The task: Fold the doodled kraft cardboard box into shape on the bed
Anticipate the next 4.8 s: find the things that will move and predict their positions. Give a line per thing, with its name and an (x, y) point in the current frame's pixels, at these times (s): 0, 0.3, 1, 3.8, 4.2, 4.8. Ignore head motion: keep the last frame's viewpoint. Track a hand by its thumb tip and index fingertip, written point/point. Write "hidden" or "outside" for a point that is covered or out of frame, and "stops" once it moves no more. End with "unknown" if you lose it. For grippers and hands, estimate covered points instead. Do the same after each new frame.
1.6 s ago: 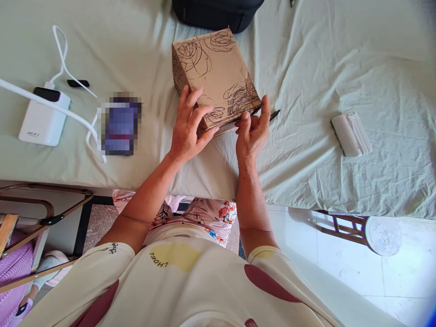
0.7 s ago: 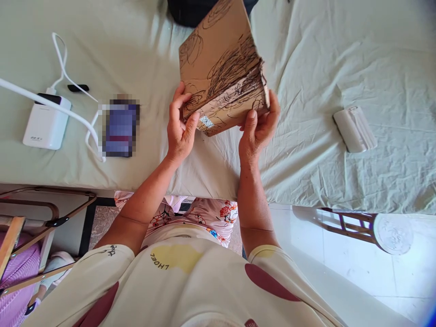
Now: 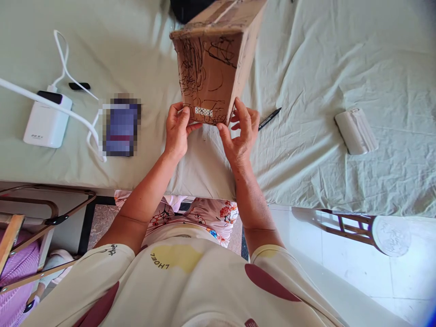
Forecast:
doodled cardboard box: (216, 56) (230, 66) (229, 60) (217, 81) (217, 83) (210, 74)
left hand: (186, 105)/(188, 106) (197, 109)/(199, 116) (211, 123)/(201, 90) (197, 115)/(174, 92) (191, 112)/(175, 86) (211, 125)/(205, 95)
right hand: (216, 125)/(230, 98) (219, 127)/(222, 108) (219, 123)/(212, 106) (230, 118)/(249, 102) (239, 113)/(252, 91) (214, 126)/(210, 108)

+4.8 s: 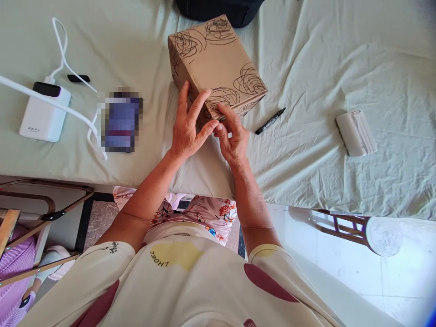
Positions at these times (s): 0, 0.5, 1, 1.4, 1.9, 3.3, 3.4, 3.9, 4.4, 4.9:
left hand: (214, 122)/(209, 92) (207, 119)/(205, 94) (197, 113)/(193, 91) (208, 120)/(209, 98) (207, 120)/(208, 102) (212, 122)/(211, 104) (214, 122)/(214, 105) (213, 122)/(214, 105) (214, 121)/(213, 106) (210, 118)/(212, 105)
right hand: (217, 124)/(214, 105) (254, 108)/(269, 92) (242, 110)/(236, 113) (239, 112)/(237, 116) (239, 111)/(237, 118) (237, 114)/(237, 111) (236, 115)/(243, 102) (236, 115)/(233, 102) stops

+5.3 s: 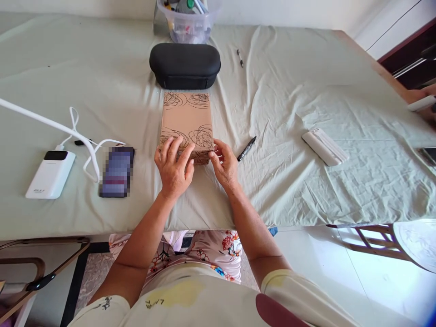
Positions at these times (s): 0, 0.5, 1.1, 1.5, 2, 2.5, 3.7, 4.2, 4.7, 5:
doodled cardboard box: (187, 125) (187, 125) (187, 125) (184, 126) (184, 122) (185, 121) (203, 130) (200, 127) (197, 125) (192, 123)
left hand: (191, 159)/(193, 146) (191, 159)/(192, 145) (192, 158)/(192, 144) (197, 158)/(188, 144) (206, 158)/(175, 135) (192, 155)/(162, 132) (157, 146)/(152, 122) (188, 152)/(150, 125) (181, 155)/(159, 134) (175, 147)/(150, 132)
right hand: (209, 152)/(210, 141) (209, 152)/(209, 142) (206, 154)/(209, 143) (201, 158)/(205, 143) (199, 160)/(199, 143) (191, 169)/(195, 145) (236, 144)/(235, 136) (216, 150)/(225, 136) (215, 153)/(225, 135) (214, 151)/(231, 129)

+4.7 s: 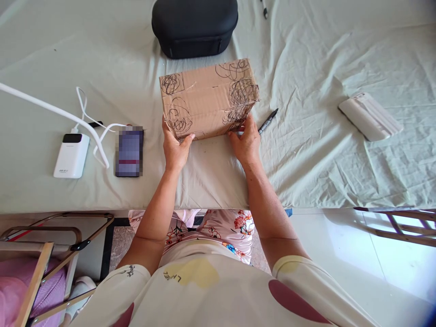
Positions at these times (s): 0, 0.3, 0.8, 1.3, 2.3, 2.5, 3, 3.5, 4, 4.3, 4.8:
doodled cardboard box: (208, 98) (203, 95) (204, 95) (207, 94) (205, 97) (206, 100) (204, 100) (193, 96) (193, 94) (196, 95) (192, 94)
left hand: (191, 135)/(167, 111) (185, 126)/(157, 110) (197, 135)/(162, 105) (192, 134)/(157, 107) (185, 128)/(163, 115) (182, 124)/(165, 116) (198, 128)/(173, 108) (209, 140)/(196, 113) (213, 143)/(199, 119) (213, 142)/(197, 120) (199, 138)/(190, 114)
right hand: (229, 131)/(241, 108) (228, 128)/(248, 100) (216, 132)/(246, 99) (234, 127)/(244, 104) (224, 129)/(234, 114) (224, 127)/(235, 114) (229, 127)/(245, 97) (211, 149)/(205, 130) (237, 122)/(243, 98) (238, 117)/(232, 113) (227, 136)/(223, 131)

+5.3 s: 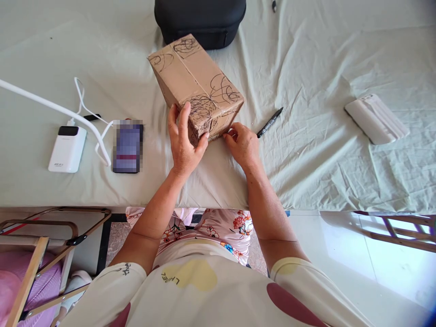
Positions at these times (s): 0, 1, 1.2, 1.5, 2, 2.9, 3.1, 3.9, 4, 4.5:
doodled cardboard box: (195, 87) (199, 80) (202, 80) (207, 83) (206, 87) (205, 90) (204, 91) (205, 90) stops
left hand: (209, 133)/(188, 105) (187, 122)/(172, 110) (185, 121)/(174, 111) (191, 123)/(178, 118) (194, 135)/(180, 117) (199, 129)/(170, 106) (204, 132)/(176, 101) (196, 130)/(193, 113) (195, 130)/(193, 114) (192, 129)/(191, 114)
right hand: (227, 136)/(224, 131) (225, 123)/(230, 111) (223, 126)/(233, 105) (230, 127)/(239, 103) (232, 126)/(231, 116) (224, 131)/(228, 119) (224, 131)/(230, 115) (225, 128)/(228, 105) (225, 126)/(229, 105) (220, 130)/(234, 107)

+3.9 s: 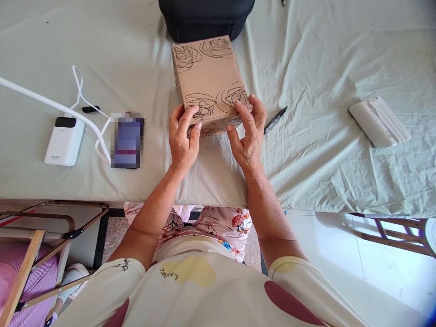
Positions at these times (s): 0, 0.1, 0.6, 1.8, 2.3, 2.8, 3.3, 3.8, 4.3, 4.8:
left hand: (199, 126)/(196, 109) (198, 126)/(196, 109) (195, 124)/(194, 109) (197, 126)/(194, 111) (189, 123)/(187, 110) (190, 123)/(187, 111) (189, 122)/(188, 112) (186, 120)/(184, 108) (196, 126)/(197, 117) (201, 127)/(192, 114)
right hand: (229, 125)/(233, 102) (229, 124)/(234, 101) (223, 128)/(239, 104) (229, 125)/(238, 109) (234, 118)/(236, 112) (233, 119)/(237, 111) (235, 118)/(238, 113) (233, 121)/(231, 128) (226, 125)/(223, 111) (214, 135)/(211, 115)

